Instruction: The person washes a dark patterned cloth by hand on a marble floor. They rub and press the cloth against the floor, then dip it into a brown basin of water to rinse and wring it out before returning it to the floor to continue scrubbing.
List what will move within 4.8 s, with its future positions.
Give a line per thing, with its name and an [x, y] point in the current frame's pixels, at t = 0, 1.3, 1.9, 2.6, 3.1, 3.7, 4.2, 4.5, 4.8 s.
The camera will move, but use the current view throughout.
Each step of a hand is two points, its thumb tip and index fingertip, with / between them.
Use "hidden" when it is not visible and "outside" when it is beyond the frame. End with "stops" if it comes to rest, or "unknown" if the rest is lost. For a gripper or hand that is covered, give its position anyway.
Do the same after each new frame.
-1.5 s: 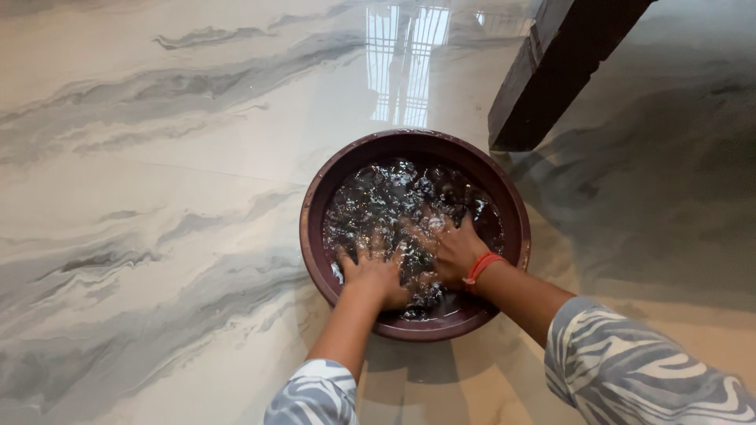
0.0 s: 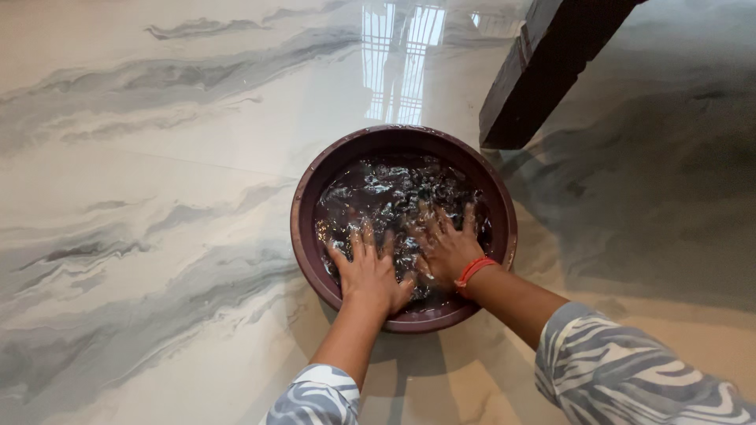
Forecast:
dark patterned cloth: [408, 230] [402, 241] [407, 255] [390, 229] [375, 212] [366, 220] [367, 238] stops
left hand: [415, 274]/[387, 227] [405, 289]/[384, 233] [388, 272]/[386, 250] [384, 225]/[353, 205] [410, 247]/[332, 195] [392, 239]/[344, 210] [399, 244]/[351, 209] [393, 249]/[348, 216] [391, 250]/[348, 215]
right hand: [417, 256]/[406, 217] [404, 286]/[401, 215] [423, 263]/[424, 255] [394, 201]/[397, 209] [378, 184]/[372, 182] [360, 176]/[389, 180] [324, 207]/[347, 193] [337, 203]/[353, 198] [338, 197]/[361, 201]

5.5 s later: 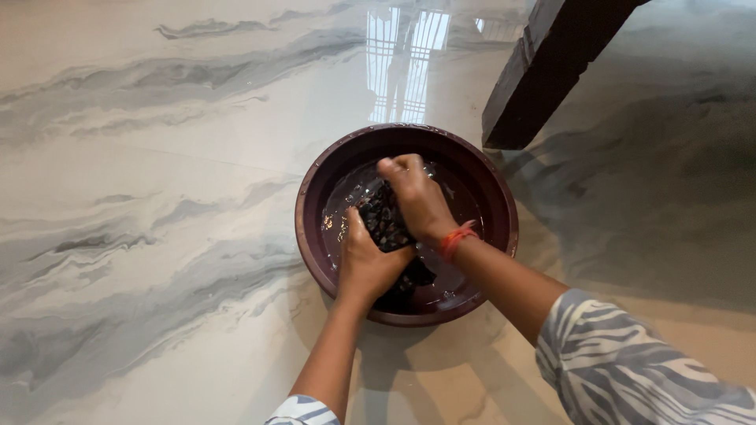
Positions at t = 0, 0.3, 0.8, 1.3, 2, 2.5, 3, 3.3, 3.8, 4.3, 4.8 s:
dark patterned cloth: [387, 227] [370, 217] [374, 203] [397, 196] [421, 202] [416, 200] [397, 192] [394, 189] [383, 191] [410, 178] [412, 182]
left hand: [416, 244]/[368, 210] [393, 236]/[356, 201] [399, 225]/[348, 186] [427, 220]/[375, 182] [449, 226]/[392, 192] [447, 219]/[387, 193] [427, 209]/[374, 193] [424, 208]/[366, 195] [419, 189]/[364, 188] [417, 165]/[397, 184] [410, 171]/[394, 186]
right hand: [388, 161]/[389, 165] [415, 175]/[392, 204] [406, 209]/[369, 221] [418, 193]/[387, 202] [415, 217]/[390, 233] [408, 214]/[383, 242] [411, 206]/[376, 233] [413, 212]/[379, 230] [434, 152]/[380, 176] [434, 160]/[405, 174] [434, 171]/[406, 186]

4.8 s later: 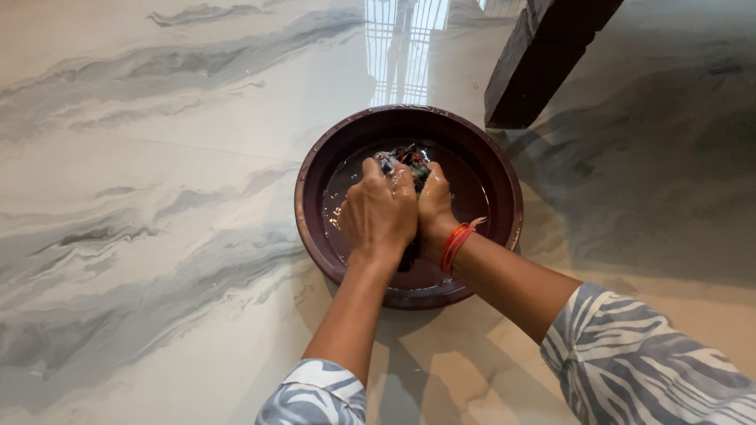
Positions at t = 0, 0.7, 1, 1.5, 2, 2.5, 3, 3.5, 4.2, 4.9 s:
dark patterned cloth: [404, 175] [415, 203] [419, 227] [423, 234] [418, 192] [390, 195] [388, 204] [385, 207] [405, 206] [395, 203]
brown plastic basin: [409, 207] [409, 207] [409, 207] [409, 207] [409, 207] [409, 207] [409, 207] [409, 207] [409, 207] [432, 210]
left hand: [400, 163]/[386, 180] [398, 138]/[375, 146] [425, 156]/[386, 143] [411, 170]/[409, 180] [382, 157]/[370, 161] [332, 163]/[375, 156] [355, 187]/[372, 185] [341, 188]/[370, 183] [414, 205]/[390, 186] [387, 216]/[385, 200]
right hand: [427, 163]/[399, 179] [423, 127]/[411, 125] [409, 147]/[400, 159] [423, 159]/[410, 174] [443, 114]/[424, 130] [408, 117]/[401, 131] [398, 130]/[389, 148] [408, 135]/[393, 151] [418, 127]/[424, 140] [440, 155]/[456, 144]

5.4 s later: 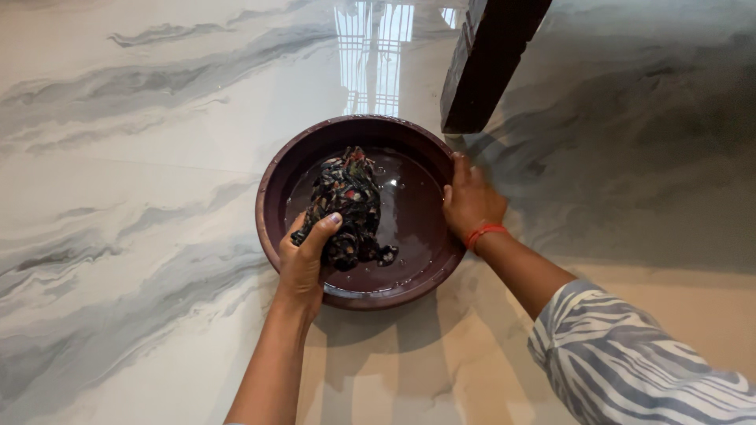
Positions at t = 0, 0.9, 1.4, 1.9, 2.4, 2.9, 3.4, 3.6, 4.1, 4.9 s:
dark patterned cloth: [346, 207] [373, 211] [396, 213] [430, 211] [475, 204] [502, 194] [536, 182] [535, 184] [530, 178] [458, 158]
brown plastic basin: [363, 211] [384, 209] [397, 204] [426, 200] [468, 193] [486, 179] [507, 166] [507, 164] [505, 161] [513, 159]
left hand: [334, 219]/[336, 204] [363, 219]/[362, 208] [388, 217]/[384, 209] [426, 215]/[417, 209] [475, 206]/[463, 200] [503, 195]/[488, 189] [534, 183]/[520, 179] [534, 183]/[520, 181] [528, 179]/[514, 176] [455, 165]/[447, 158]
right hand: [447, 190]/[458, 156] [459, 191]/[469, 158] [469, 190]/[480, 161] [491, 184]/[502, 156] [528, 179]/[538, 153] [547, 172]/[556, 145] [570, 162]/[582, 137] [569, 160]/[581, 135] [568, 158]/[581, 135] [568, 153]/[582, 135]

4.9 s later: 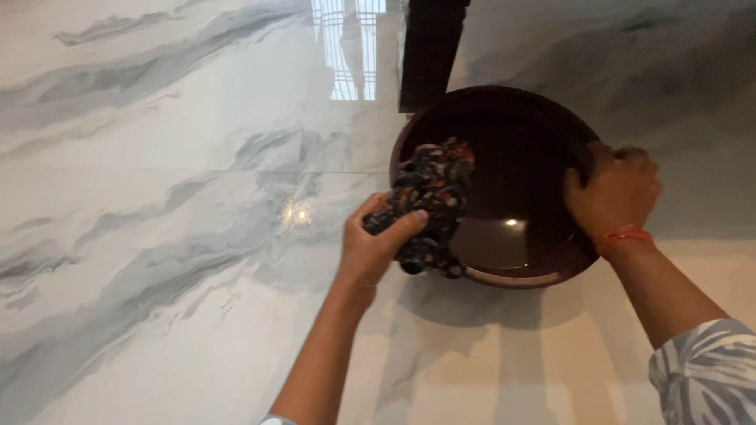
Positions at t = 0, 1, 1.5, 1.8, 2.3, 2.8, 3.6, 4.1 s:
dark patterned cloth: [428, 203] [186, 217] [42, 239] outside outside [42, 269] [50, 301] outside
brown plastic basin: [502, 187] [297, 204] stops
left hand: [422, 217]/[413, 199] [179, 223]/[178, 211] [32, 229]/[40, 225] outside outside outside/[5, 271] outside outside
right hand: [571, 171]/[590, 147] [181, 137]/[197, 126] [11, 211]/[41, 177] outside [3, 202]/[33, 190] [51, 35]/[54, 50] [46, 279]/[62, 261] [31, 93]/[59, 74]

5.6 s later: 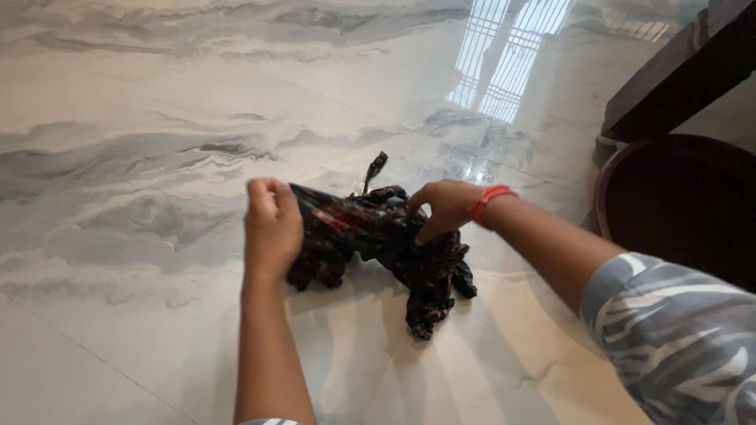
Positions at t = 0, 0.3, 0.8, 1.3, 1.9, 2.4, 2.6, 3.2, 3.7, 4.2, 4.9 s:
dark patterned cloth: [380, 238] [358, 199] [318, 147] [334, 172] [327, 169] [332, 160] [331, 154] [330, 147] stops
left hand: [284, 185]/[280, 189] [224, 138]/[226, 141] [123, 83]/[136, 81] [242, 130]/[222, 98] [351, 187]/[305, 141] [367, 172]/[307, 132] [370, 168]/[312, 129] [375, 159]/[316, 127] [374, 150]/[317, 121] [376, 158]/[320, 119] [376, 158]/[319, 121]
right hand: [420, 240]/[412, 215] [411, 162]/[415, 157] [391, 36]/[398, 52] [399, 108]/[400, 93] [354, 164]/[365, 130] [337, 164]/[338, 120] [334, 163]/[329, 119] [344, 165]/[328, 114] stops

